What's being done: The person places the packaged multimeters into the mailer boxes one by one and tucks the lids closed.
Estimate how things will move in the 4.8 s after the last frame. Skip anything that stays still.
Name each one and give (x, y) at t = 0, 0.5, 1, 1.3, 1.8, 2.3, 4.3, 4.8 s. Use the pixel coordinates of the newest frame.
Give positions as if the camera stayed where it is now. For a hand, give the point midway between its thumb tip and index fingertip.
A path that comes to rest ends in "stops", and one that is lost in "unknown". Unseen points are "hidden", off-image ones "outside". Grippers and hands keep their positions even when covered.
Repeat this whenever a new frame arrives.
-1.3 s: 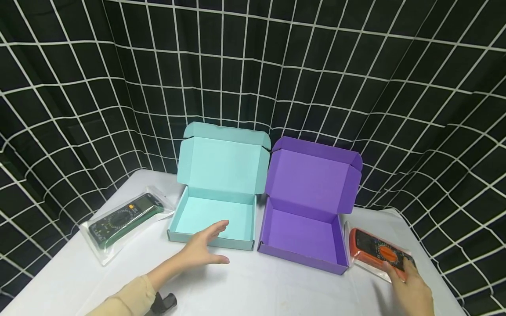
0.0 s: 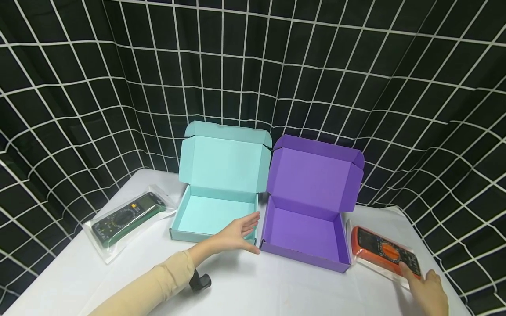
left hand: (264, 231) (273, 229) stops

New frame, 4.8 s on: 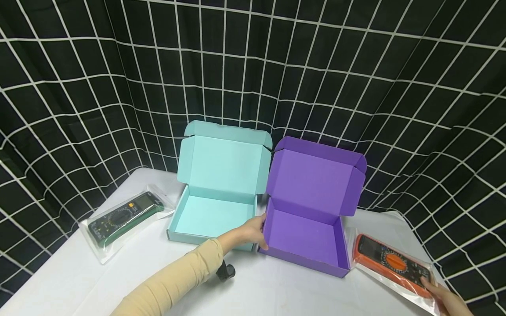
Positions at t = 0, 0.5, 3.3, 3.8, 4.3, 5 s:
orange multimeter in plastic bag: (394, 265) (393, 265) hidden hidden (397, 257) (374, 251)

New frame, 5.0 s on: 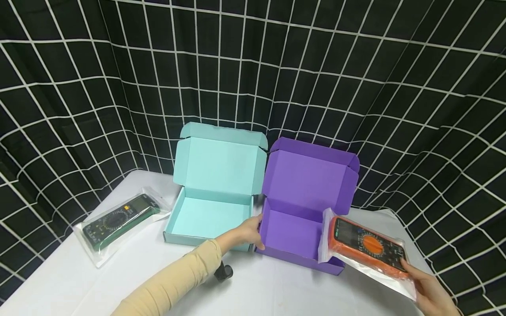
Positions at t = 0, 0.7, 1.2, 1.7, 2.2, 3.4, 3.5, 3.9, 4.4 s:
orange multimeter in plastic bag: (368, 248) (355, 242) (349, 242) (339, 239) (328, 235) (309, 229) (307, 228) (303, 227) (300, 226)
right hand: (409, 262) (395, 255) (387, 253) (375, 249) (362, 244) (343, 235) (340, 234) (335, 231) (330, 230)

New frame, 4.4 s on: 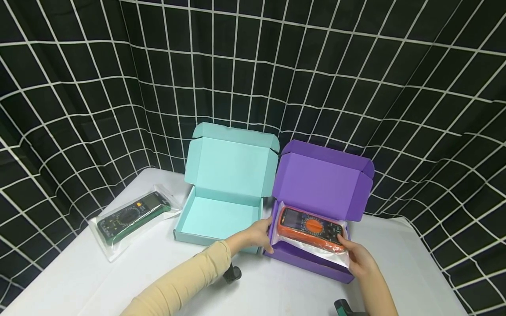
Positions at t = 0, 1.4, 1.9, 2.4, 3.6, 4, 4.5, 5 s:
left hand: (279, 234) (280, 234) (279, 235) (280, 234) (284, 235) (279, 211) (280, 205) (280, 195)
right hand: (342, 236) (335, 235) (333, 238) (334, 242) (341, 239) (367, 224) (380, 220) (386, 213)

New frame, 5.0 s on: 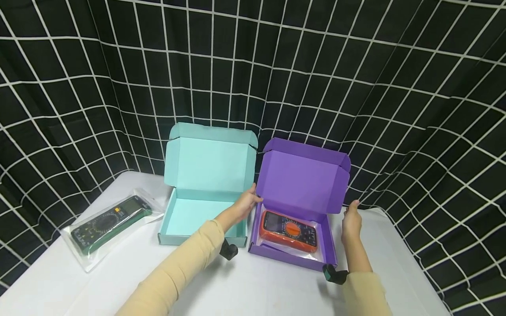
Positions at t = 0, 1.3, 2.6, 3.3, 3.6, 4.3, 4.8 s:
purple mailer box: (297, 208) (299, 214) (299, 223) (300, 223) (299, 224) (300, 228) (299, 231)
left hand: (263, 192) (264, 197) (268, 203) (255, 194) (259, 187) (259, 195) (257, 200)
right hand: (362, 205) (351, 212) (352, 223) (364, 219) (368, 216) (369, 224) (366, 228)

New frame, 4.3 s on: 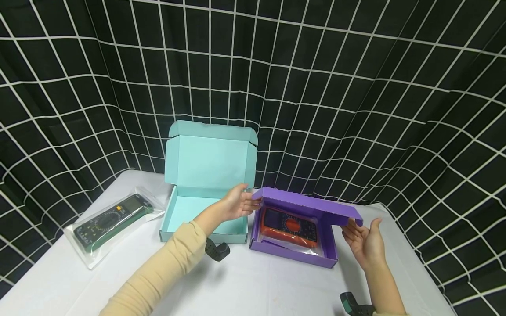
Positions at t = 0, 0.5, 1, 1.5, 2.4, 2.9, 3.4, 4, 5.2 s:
left hand: (259, 192) (257, 197) (258, 203) (259, 209) (258, 227) (259, 231) (260, 235) (260, 239) (259, 241)
right hand: (369, 219) (366, 223) (367, 230) (364, 234) (354, 246) (353, 252) (349, 256) (346, 258) (341, 263)

